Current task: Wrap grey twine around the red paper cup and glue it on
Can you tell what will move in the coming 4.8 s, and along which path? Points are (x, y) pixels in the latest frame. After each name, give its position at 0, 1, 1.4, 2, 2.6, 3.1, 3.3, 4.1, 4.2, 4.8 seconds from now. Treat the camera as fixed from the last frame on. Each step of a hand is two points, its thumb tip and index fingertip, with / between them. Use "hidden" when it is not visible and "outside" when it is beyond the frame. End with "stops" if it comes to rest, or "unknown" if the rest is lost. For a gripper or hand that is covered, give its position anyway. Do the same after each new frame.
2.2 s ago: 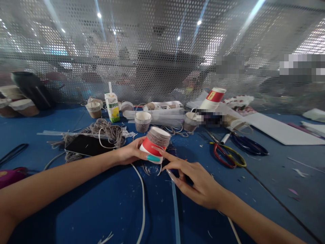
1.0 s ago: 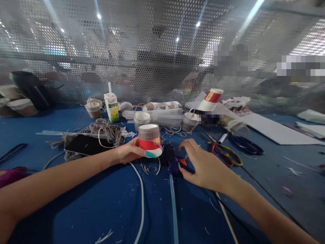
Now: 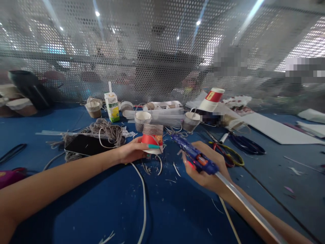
blue hot glue gun: (196, 155) (191, 177) (191, 178) (193, 179) (196, 178) (196, 174) (196, 173) (179, 166) stops
left hand: (153, 147)/(158, 141) (154, 154)/(160, 145) (154, 156)/(160, 144) (152, 154)/(161, 146) (147, 152)/(160, 147) (144, 151)/(161, 138) (143, 151)/(162, 139) (154, 147)/(158, 137) stops
right hand: (187, 155)/(187, 156) (187, 166)/(190, 173) (188, 164)/(191, 173) (190, 165)/(193, 174) (189, 163)/(193, 172) (189, 163)/(198, 173) (191, 162)/(198, 170) (179, 175)/(182, 144) (181, 174)/(183, 141) (182, 181)/(169, 173)

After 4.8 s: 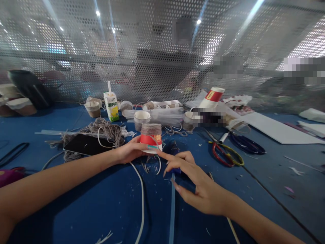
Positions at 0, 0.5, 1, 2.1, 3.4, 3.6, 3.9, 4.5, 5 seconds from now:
red paper cup wrapped in grey twine: (151, 138) (151, 139) (152, 140) (156, 147) (151, 140) (152, 141) (152, 142) (153, 146) (154, 147)
left hand: (153, 147)/(157, 142) (151, 148)/(160, 143) (151, 149)/(162, 140) (156, 161)/(161, 143) (148, 150)/(161, 141) (147, 149)/(160, 142) (146, 150)/(160, 145) (147, 153)/(161, 148) (147, 157)/(161, 147)
right hand: (181, 180)/(168, 173) (180, 172)/(173, 168) (181, 167)/(176, 164) (180, 174)/(174, 172) (185, 161)/(180, 163) (186, 163)/(181, 164) (187, 157)/(185, 159) (190, 166)/(189, 168) (188, 167)/(184, 164)

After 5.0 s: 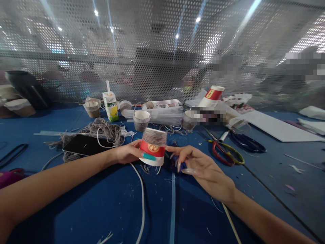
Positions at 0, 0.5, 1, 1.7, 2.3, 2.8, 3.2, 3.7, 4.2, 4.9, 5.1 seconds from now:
red paper cup wrapped in grey twine: (153, 146) (155, 147) (153, 145) (153, 142) (152, 140) (150, 135) (150, 138) (151, 138) (151, 140) stops
blue hot glue gun: (178, 164) (178, 164) (178, 164) (178, 164) (178, 164) (179, 164) (180, 155) (198, 175) (192, 179) (194, 170) (195, 174)
left hand: (147, 157)/(161, 147) (154, 161)/(163, 147) (154, 160)/(162, 146) (151, 156)/(159, 143) (148, 150)/(161, 143) (149, 143)/(158, 137) (151, 149)/(158, 139) (151, 146)/(156, 140) (154, 153)/(160, 144) stops
right hand: (188, 167)/(185, 163) (181, 173)/(175, 171) (179, 172)/(169, 172) (182, 176)/(174, 179) (187, 163)/(183, 155) (190, 172)/(187, 164) (186, 157)/(188, 157) (187, 172)/(188, 175) (185, 173)/(185, 174) (183, 165)/(184, 172) (185, 169)/(184, 171)

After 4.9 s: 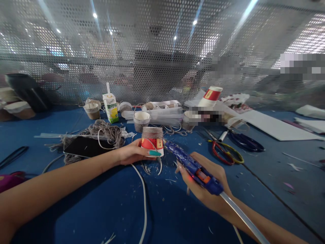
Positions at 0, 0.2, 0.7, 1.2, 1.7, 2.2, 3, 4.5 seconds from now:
blue hot glue gun: (194, 169) (196, 174) (192, 180) (190, 179) (189, 178) (192, 178) (195, 178) (180, 159)
left hand: (155, 153)/(160, 144) (155, 153)/(161, 144) (157, 158)/(162, 147) (158, 160)/(163, 148) (158, 160)/(162, 148) (157, 158)/(162, 148) (151, 158)/(160, 149) (153, 153)/(159, 143)
right hand: (183, 165)/(185, 172) (185, 169)/(185, 171) (182, 174)/(186, 175) (184, 173)/(190, 177) (186, 174)/(193, 179) (186, 172)/(194, 179) (187, 169)/(196, 178) (178, 162)/(183, 137)

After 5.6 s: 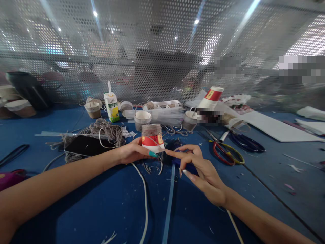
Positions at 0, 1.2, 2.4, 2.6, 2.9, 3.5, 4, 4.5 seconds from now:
red paper cup wrapped in grey twine: (152, 139) (154, 142) (157, 146) (157, 146) (157, 146) (154, 143) stops
left hand: (154, 153)/(161, 142) (155, 160)/(163, 145) (158, 166)/(165, 147) (159, 166)/(165, 145) (161, 162)/(165, 147) (158, 160)/(163, 146) (158, 156)/(163, 145) (155, 156)/(163, 145)
right hand: (187, 168)/(184, 172) (191, 164)/(188, 164) (182, 176)/(172, 175) (180, 175)/(170, 173) (181, 178)/(170, 175) (179, 177)/(168, 173) (181, 176)/(171, 173) (183, 172)/(175, 173)

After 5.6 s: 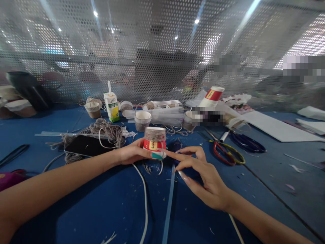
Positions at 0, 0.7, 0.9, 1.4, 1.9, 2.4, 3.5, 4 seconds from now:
red paper cup wrapped in grey twine: (155, 143) (157, 147) (158, 147) (159, 149) (159, 148) (157, 146) (154, 143) (155, 145)
left hand: (157, 157)/(164, 145) (160, 163)/(165, 147) (160, 163)/(164, 147) (160, 165)/(165, 147) (161, 164)/(164, 146) (160, 160)/(164, 145) (154, 152)/(164, 144) (152, 156)/(164, 145)
right hand: (186, 170)/(179, 171) (183, 173)/(174, 172) (183, 172)/(173, 169) (182, 173)/(173, 173) (182, 177)/(173, 176) (182, 175)/(172, 172) (186, 168)/(177, 169) (185, 172)/(175, 171)

